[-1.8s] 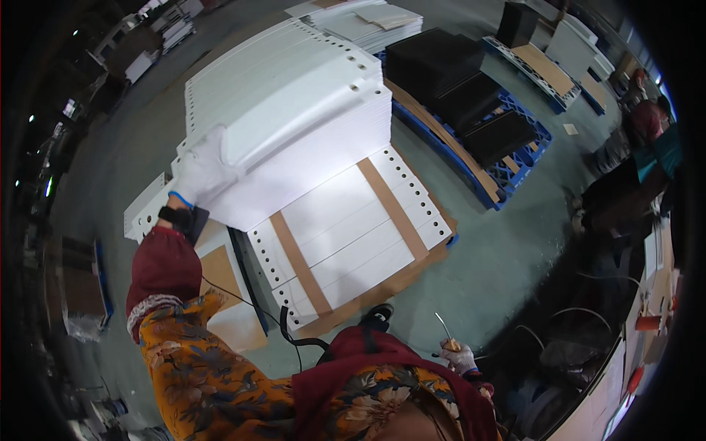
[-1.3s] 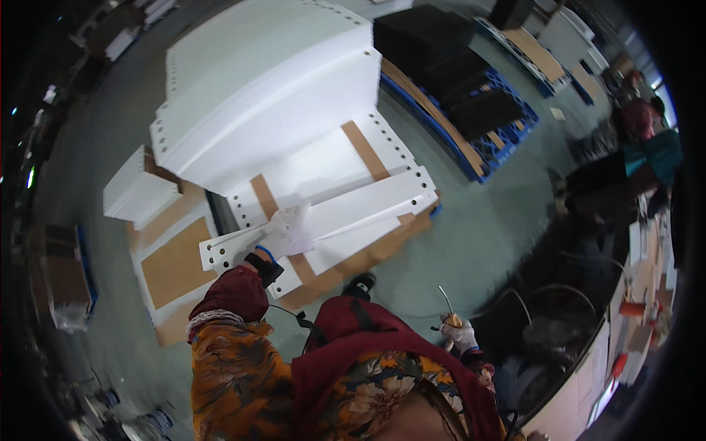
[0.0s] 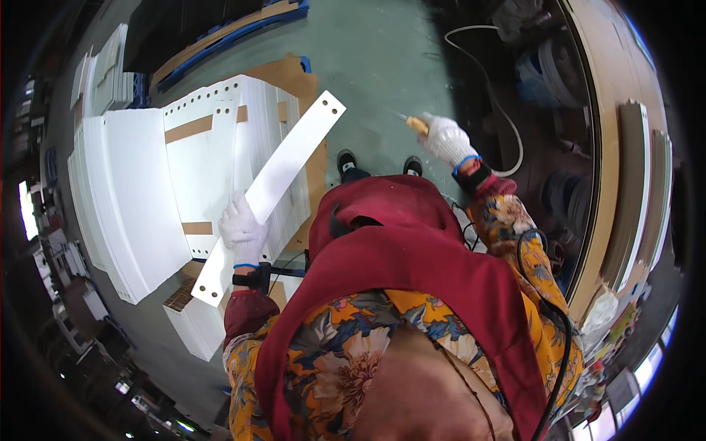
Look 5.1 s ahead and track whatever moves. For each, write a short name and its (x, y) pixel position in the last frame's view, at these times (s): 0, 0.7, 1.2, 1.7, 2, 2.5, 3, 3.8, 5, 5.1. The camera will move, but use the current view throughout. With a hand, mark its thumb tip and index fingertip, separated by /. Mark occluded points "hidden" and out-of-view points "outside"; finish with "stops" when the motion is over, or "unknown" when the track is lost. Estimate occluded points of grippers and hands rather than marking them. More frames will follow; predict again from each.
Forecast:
wooden-handled metal scraper: (413, 122) (493, 144) (499, 152) (501, 147) (493, 170) (496, 183) (499, 188) (502, 200) (514, 198) (521, 195)
long white board with end holes: (268, 190) (343, 207) (340, 195) (337, 158) (336, 54) (375, 77) (370, 82) (617, 124) (648, 191) (648, 187)
left hand: (261, 215)/(242, 197) (320, 255)/(303, 227) (314, 214)/(309, 185) (310, 186)/(299, 158) (365, 86)/(326, 76) (371, 47)/(367, 56) (369, 54)/(365, 68) (582, 111)/(605, 87) (628, 174)/(645, 171) (597, 146)/(612, 130)
right hand: (420, 137)/(419, 126) (502, 160)/(493, 153) (513, 180)/(510, 169) (502, 172)/(500, 161) (494, 186)/(492, 172) (496, 197)/(499, 190) (491, 206)/(493, 197) (500, 216)/(501, 204) (508, 211)/(508, 200) (512, 207)/(511, 196)

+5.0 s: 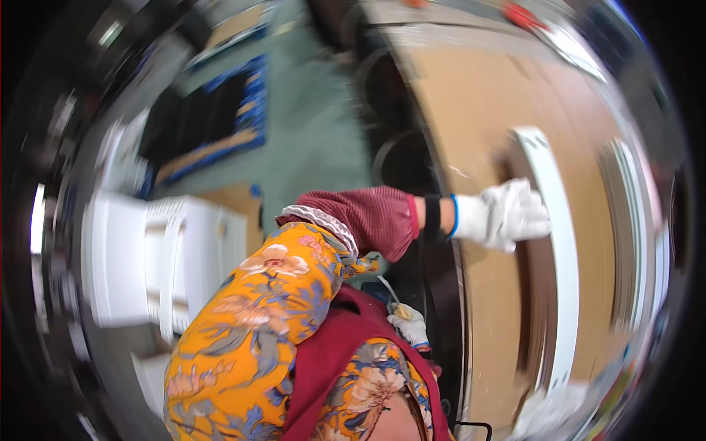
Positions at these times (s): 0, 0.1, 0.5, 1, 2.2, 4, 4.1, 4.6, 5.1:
wooden-handled metal scraper: (398, 305) (405, 302) (361, 275) (299, 270) (323, 260) (362, 313) (353, 317) (383, 304) (400, 315)
long white board with end holes: (170, 268) (170, 268) (170, 268) (163, 275) (197, 295) (280, 197) (275, 176) (559, 271) (566, 279)
left hand: (507, 245)/(535, 227) (434, 232)/(451, 203) (197, 272)/(182, 266) (187, 291)/(173, 283) (203, 314)/(196, 295) (279, 172)/(283, 174) (281, 159)/(281, 150) (541, 261)/(576, 252) (558, 282)/(571, 277)
right hand: (389, 319)/(393, 308) (392, 315)/(394, 304) (354, 293)/(355, 281) (297, 285)/(301, 273) (330, 264)/(328, 253) (353, 326)/(361, 316) (346, 328)/(355, 319) (376, 317)/(384, 303) (393, 325)/(400, 315)

